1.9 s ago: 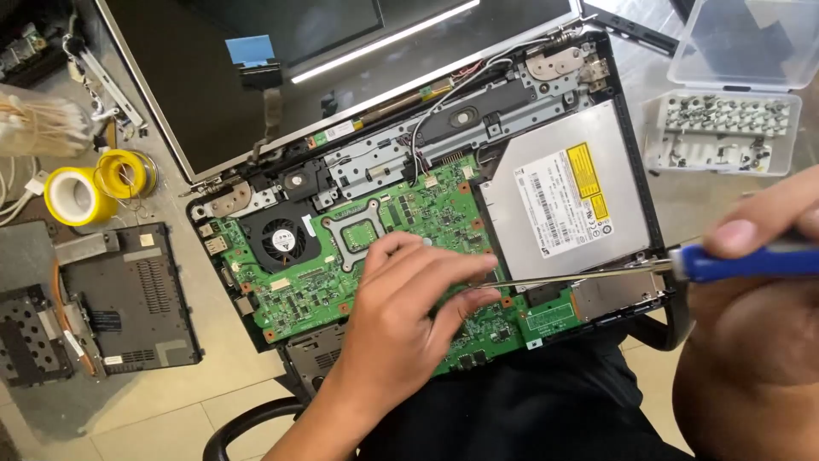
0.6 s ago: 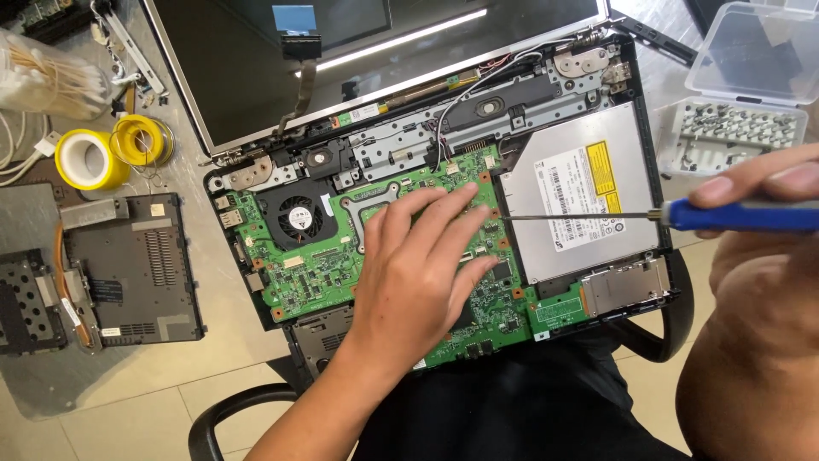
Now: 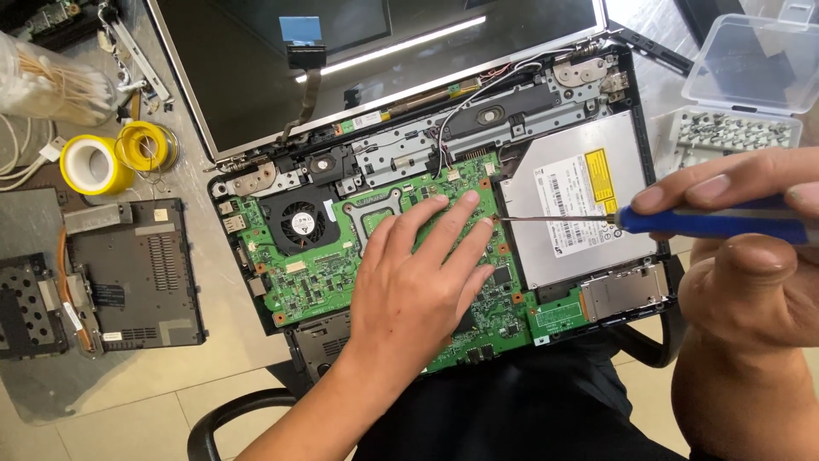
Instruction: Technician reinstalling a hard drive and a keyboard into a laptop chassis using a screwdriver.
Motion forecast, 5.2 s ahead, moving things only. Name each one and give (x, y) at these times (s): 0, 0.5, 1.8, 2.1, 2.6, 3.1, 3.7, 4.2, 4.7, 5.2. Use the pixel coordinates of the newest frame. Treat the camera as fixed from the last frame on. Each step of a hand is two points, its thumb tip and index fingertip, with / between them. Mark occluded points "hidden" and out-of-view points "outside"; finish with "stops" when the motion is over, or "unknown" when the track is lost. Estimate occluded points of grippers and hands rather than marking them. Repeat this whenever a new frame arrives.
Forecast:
blue-handled screwdriver: (653, 222) (655, 226) (656, 227) (649, 216) (625, 222) (586, 238) (581, 265) (566, 270) (588, 277) (578, 288)
left hand: (486, 262)/(484, 225) (480, 250)/(489, 222) (494, 235)/(491, 210) (492, 237)/(486, 227) (494, 236)/(490, 224) (494, 244)/(490, 224) (492, 257)/(492, 234) (492, 267)/(497, 228) (491, 269)/(496, 227) (495, 275)/(498, 230)
right hand: (775, 258)/(792, 194) (793, 262)/(782, 184) (732, 239)/(713, 173) (702, 226)/(709, 164) (648, 274)/(800, 220) (579, 255)/(652, 222) (577, 243)/(698, 243) (608, 219)/(658, 242) (662, 226)/(703, 226) (623, 233)/(692, 220)

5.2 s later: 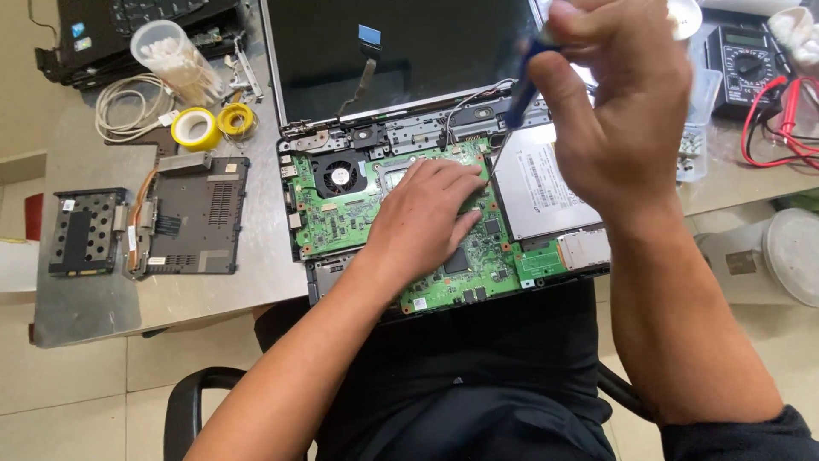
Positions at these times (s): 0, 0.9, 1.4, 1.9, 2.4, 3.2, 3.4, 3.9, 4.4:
blue-handled screwdriver: (521, 102) (534, 95) (549, 107) (536, 108) (525, 105) (526, 114) (524, 101) (517, 122) (548, 115)
right hand: (536, 49)/(561, 27) (560, 47)/(575, 22) (543, 42)/(604, 50) (547, 43)/(575, 54) (548, 51)/(555, 39) (537, 48)/(573, 57) (545, 36)/(557, 33) (521, 59)/(557, 59) (542, 68)/(596, 48)

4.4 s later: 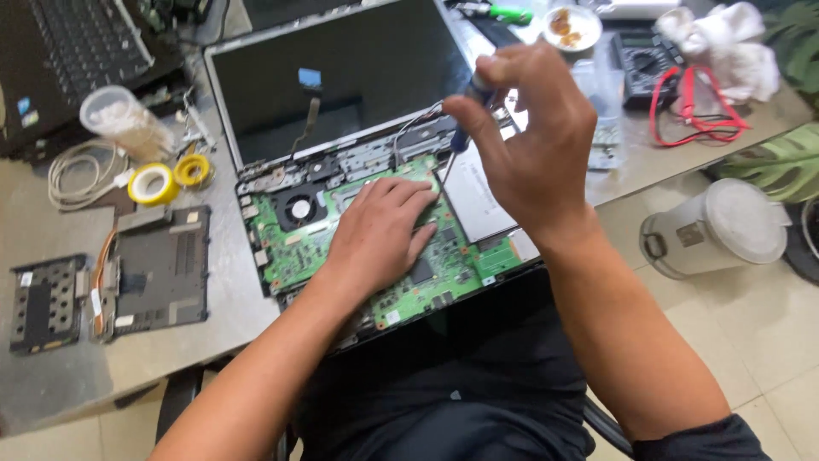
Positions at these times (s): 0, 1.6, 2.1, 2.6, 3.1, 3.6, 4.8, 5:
hard drive in black caddy: (46, 303) (46, 303) (46, 303) (65, 302) (70, 308) (70, 308) (244, 339) (279, 328)
left hand: (436, 227)/(435, 193) (181, 311)/(117, 272) (87, 315)/(36, 291) (71, 317)/outside outside (45, 222)/outside (248, 393)/(176, 363) (285, 370)/(231, 345)

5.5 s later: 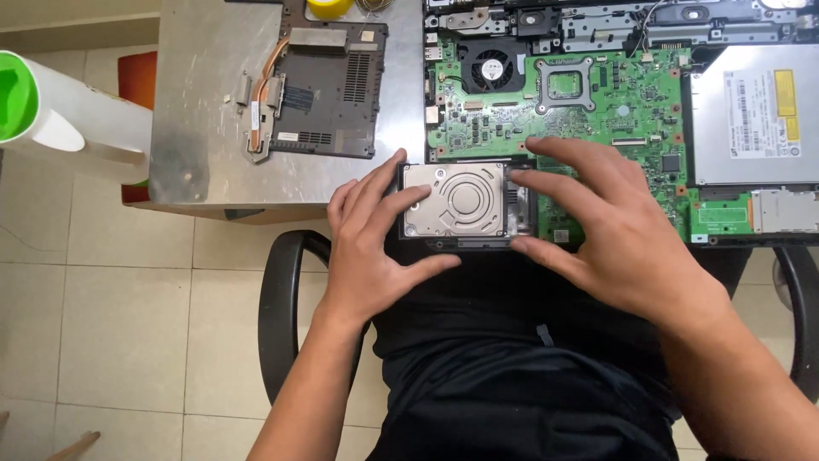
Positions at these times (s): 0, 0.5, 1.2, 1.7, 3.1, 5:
hard drive in black caddy: (453, 200) (463, 206) (476, 209) (475, 214) (478, 221) (479, 200)
left hand: (460, 257)/(428, 190) (417, 243)/(424, 176) (492, 285)/(422, 163) (507, 257)/(431, 157) (504, 246)/(430, 164) outside
right hand: (515, 245)/(513, 172) (508, 233)/(503, 174) (518, 220)/(513, 178) (522, 245)/(539, 173) (517, 247)/(495, 183) (574, 241)/(581, 135)

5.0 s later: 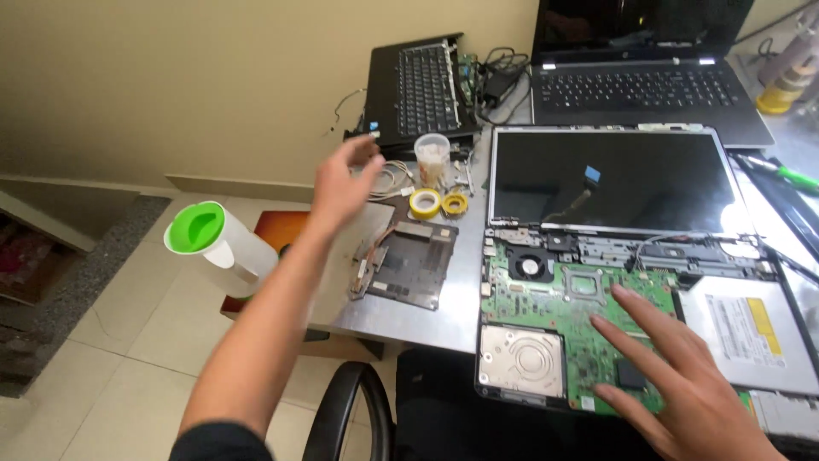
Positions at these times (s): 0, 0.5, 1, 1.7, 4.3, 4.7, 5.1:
black keyboard with palm rest panel: (416, 90) (417, 84) (413, 81) (413, 20) (682, 306) (654, 315) (670, 337)
left hand: (381, 162)/(375, 142) (406, 121)/(369, 125) (396, 97)/(374, 100) (388, 53)/(380, 66) (508, 342)/(477, 276) (537, 383)/(475, 287) (551, 421)/(469, 324)

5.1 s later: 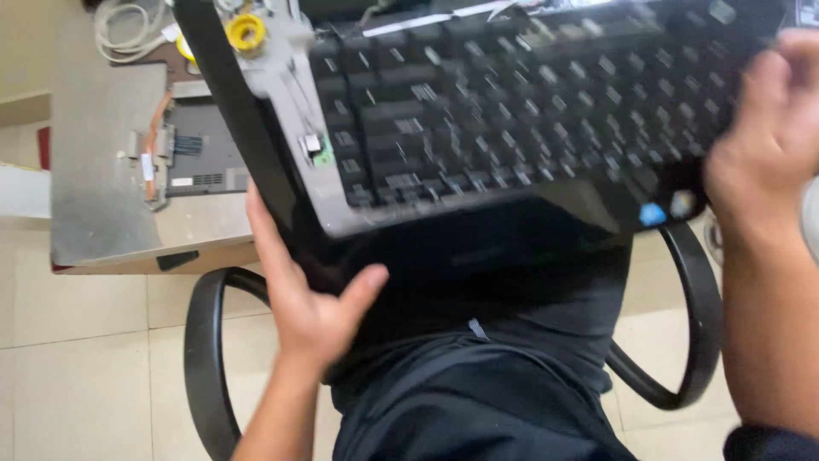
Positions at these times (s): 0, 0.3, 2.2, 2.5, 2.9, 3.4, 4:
black keyboard with palm rest panel: (499, 134) (573, 253) (277, 161) (271, 148) (270, 178) (279, 181) (287, 179)
left hand: (382, 271)/(259, 196) (383, 331)/(358, 288) (193, 291)/(172, 265) (201, 266)/(175, 244) (207, 286)/(187, 262) (214, 286)/(193, 261) (219, 286)/(199, 262)
right hand: (763, 87)/(767, 61) (780, 199)/(771, 184) (585, 89)/(581, 97) (511, 234)/(503, 228) (492, 228)/(486, 225) (488, 233)/(481, 229) (490, 232)/(480, 229)

